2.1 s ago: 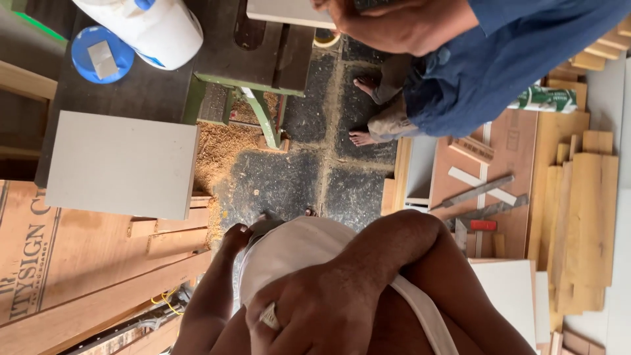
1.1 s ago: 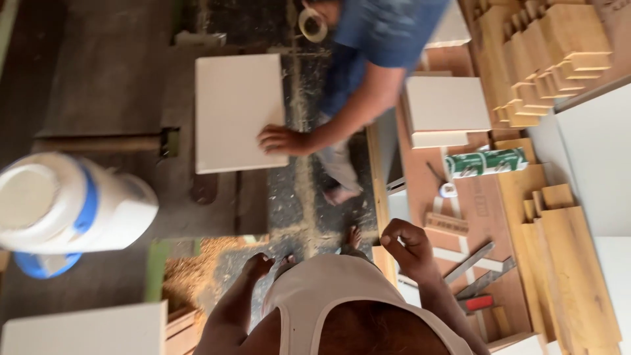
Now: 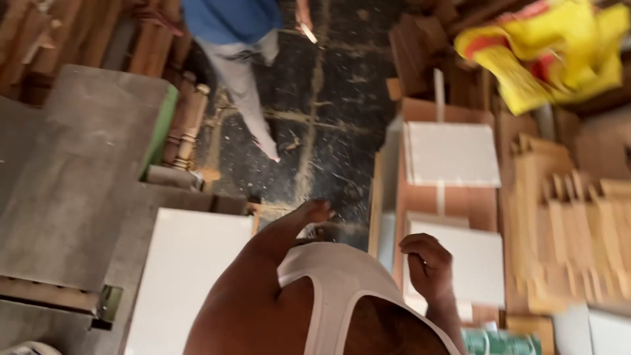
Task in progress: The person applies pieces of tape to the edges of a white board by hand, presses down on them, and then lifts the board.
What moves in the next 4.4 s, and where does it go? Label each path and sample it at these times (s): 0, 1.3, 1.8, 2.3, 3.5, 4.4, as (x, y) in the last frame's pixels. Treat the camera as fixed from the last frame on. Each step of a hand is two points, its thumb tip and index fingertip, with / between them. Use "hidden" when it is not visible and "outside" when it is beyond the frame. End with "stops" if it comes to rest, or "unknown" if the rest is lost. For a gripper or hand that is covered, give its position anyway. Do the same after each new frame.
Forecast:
masking tape roll with yellow core: hidden hidden hidden hidden (241, 92) outside
left hand: (332, 215)/(329, 216) (297, 19)/(288, 26) (325, 35)/(325, 44) (360, 66)/(366, 77) (321, 160)/(322, 171) outside

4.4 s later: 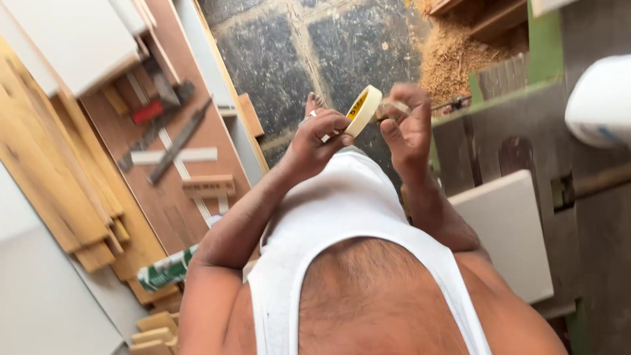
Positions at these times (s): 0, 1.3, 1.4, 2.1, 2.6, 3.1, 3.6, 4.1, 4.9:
masking tape roll with yellow core: (362, 112) outside outside outside outside outside outside outside outside
left hand: (353, 143)/(350, 133) outside outside outside outside outside outside outside outside
right hand: (390, 119)/(391, 95) outside outside outside outside outside outside outside outside

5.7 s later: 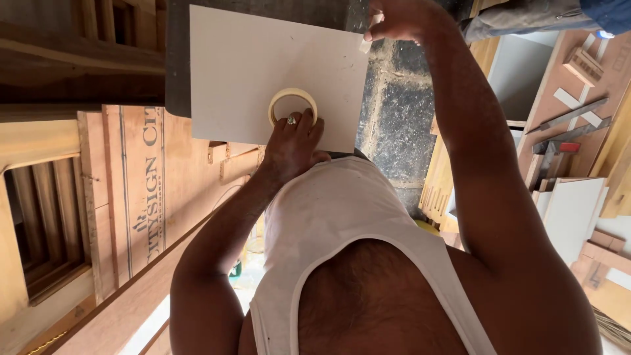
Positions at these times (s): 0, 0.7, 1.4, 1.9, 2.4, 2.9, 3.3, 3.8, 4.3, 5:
white laminated board: (276, 77) (276, 77) (273, 87) (283, 89) (288, 84) (282, 85) (293, 91) (293, 91) (293, 91) (296, 79)
masking tape roll with yellow core: (293, 109) (293, 110) (167, 4) (170, 17) (173, 14) outside (272, 78) (284, 106) (171, 41) (176, 46)
piece of masking tape: (365, 44) (367, 34) (369, 29) (366, 21) (365, 36) (366, 45) (378, 65) (378, 65) hidden hidden
piece of masking tape: hidden hidden hidden hidden hidden hidden hidden (327, 112) (379, 53) (354, 26)
left hand: (326, 155)/(316, 124) (325, 157)/(318, 119) (216, 24)/outside (220, 14)/(198, 2) (220, 10)/outside (186, 5)/outside (278, 92)/(236, 47) (314, 117)/(310, 91) (205, 49)/(206, 38) (236, 40)/(205, 29)
right hand: (368, 37)/(373, 29) (355, 61)/(383, 5) (363, 54)/(374, 33) (354, 64)/(365, 34) (355, 50)/(359, 31) (357, 59)/(376, 35) (368, 84)/(393, 55) (336, 114)/(341, 114) (390, 39)/(394, 30) (346, 44)/(372, 1)

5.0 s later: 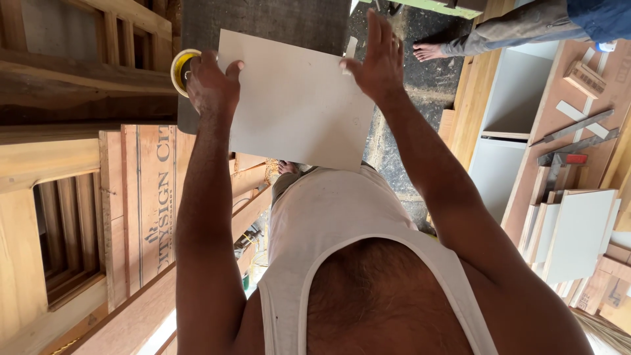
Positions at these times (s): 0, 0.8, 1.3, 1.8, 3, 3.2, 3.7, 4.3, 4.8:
white laminated board: (296, 101) (313, 112) (316, 112) (305, 124) (308, 111) (311, 111) (288, 81) (286, 79) (295, 101)
masking tape roll with yellow core: (188, 73) (226, 47) (225, 47) (279, 85) (196, 66) (204, 69) (142, 97) (158, 92) (195, 94)
piece of masking tape: hidden hidden (392, 84) hidden hidden hidden (412, 44) (406, 29) (373, 37)
piece of masking tape: (350, 51) (363, 80) (361, 75) hidden (356, 77) (358, 73) (359, 57) (358, 43) (340, 45)
piece of masking tape: hidden hidden hidden hidden (402, 57) (405, 59) outside (425, 2) (396, 49)
left hand: (242, 67)/(215, 58) (267, 78)/(260, 48) (264, 77)/(254, 43) (283, 90)/(255, 38) (235, 57)/(218, 44) (245, 58)/(227, 46) (180, 85)/(148, 81) (195, 87)/(167, 69) (225, 92)/(201, 80)
right hand: (344, 68)/(366, 28) (362, 90)/(366, 63) (362, 93)/(363, 81) (340, 83)/(346, 60) (381, 84)/(411, 59) (385, 85)/(418, 61) (399, 62)/(457, 11) (391, 58)/(436, 11) (373, 77)/(409, 49)

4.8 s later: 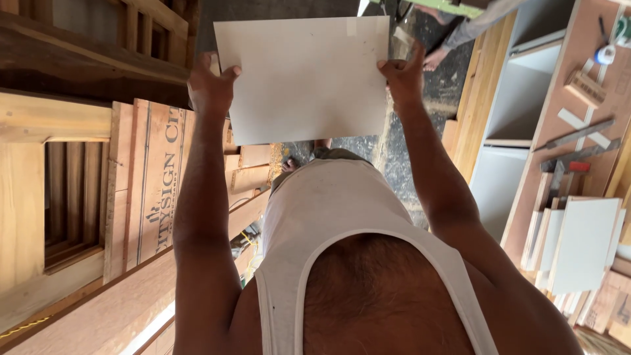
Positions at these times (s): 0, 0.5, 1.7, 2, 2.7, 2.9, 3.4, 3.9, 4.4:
white laminated board: (306, 79) (291, 84) (311, 104) (311, 104) (297, 98) (296, 97) (293, 97) (291, 96) (286, 89)
masking tape roll with yellow core: (210, 67) (198, 46) (304, 114) (261, 109) (187, 116) stops
piece of masking tape: (382, 25) (366, 43) hidden hidden hidden hidden hidden hidden hidden
piece of masking tape: (351, 28) (339, 41) hidden hidden hidden hidden hidden hidden hidden
piece of masking tape: (403, 36) (387, 62) (367, 135) (361, 137) (362, 134) (362, 133) (354, 135) stops
left hand: (238, 66)/(217, 55) (240, 56)/(219, 36) (358, 134)/(330, 107) (296, 116)/(285, 104) (243, 110)/(207, 99) (242, 110)/(208, 100) (249, 112)/(205, 97) stops
right hand: (381, 62)/(416, 38) (369, 81)/(396, 64) (376, 138)/(365, 137) (373, 139)/(370, 133) (355, 137)/(354, 143) (356, 136)/(354, 141) (367, 129)/(366, 137) (358, 132)/(354, 132) (350, 133)/(346, 135)

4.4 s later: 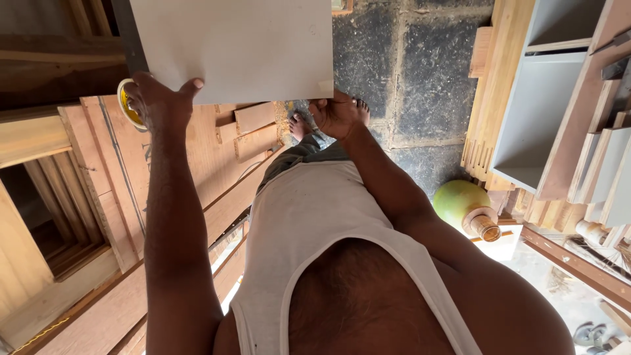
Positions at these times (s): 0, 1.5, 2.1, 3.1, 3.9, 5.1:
white laminated board: (235, 45) (292, 58) stops
masking tape roll with yellow core: (134, 104) (384, 94) hidden (347, 66) (353, 37) (372, 51)
left hand: (200, 84)/(145, 78) (365, 105)/(355, 100) (308, 56)/(301, 59) (325, 52)/(291, 33) (301, 24)/(300, 29) (309, 25)/(291, 2)
right hand: (326, 84)/(319, 88) (398, 120)/(400, 104) (343, 57)/(348, 52) (323, 58)/(325, 61) (335, 23)/(336, 28) (350, 41)/(356, 43)

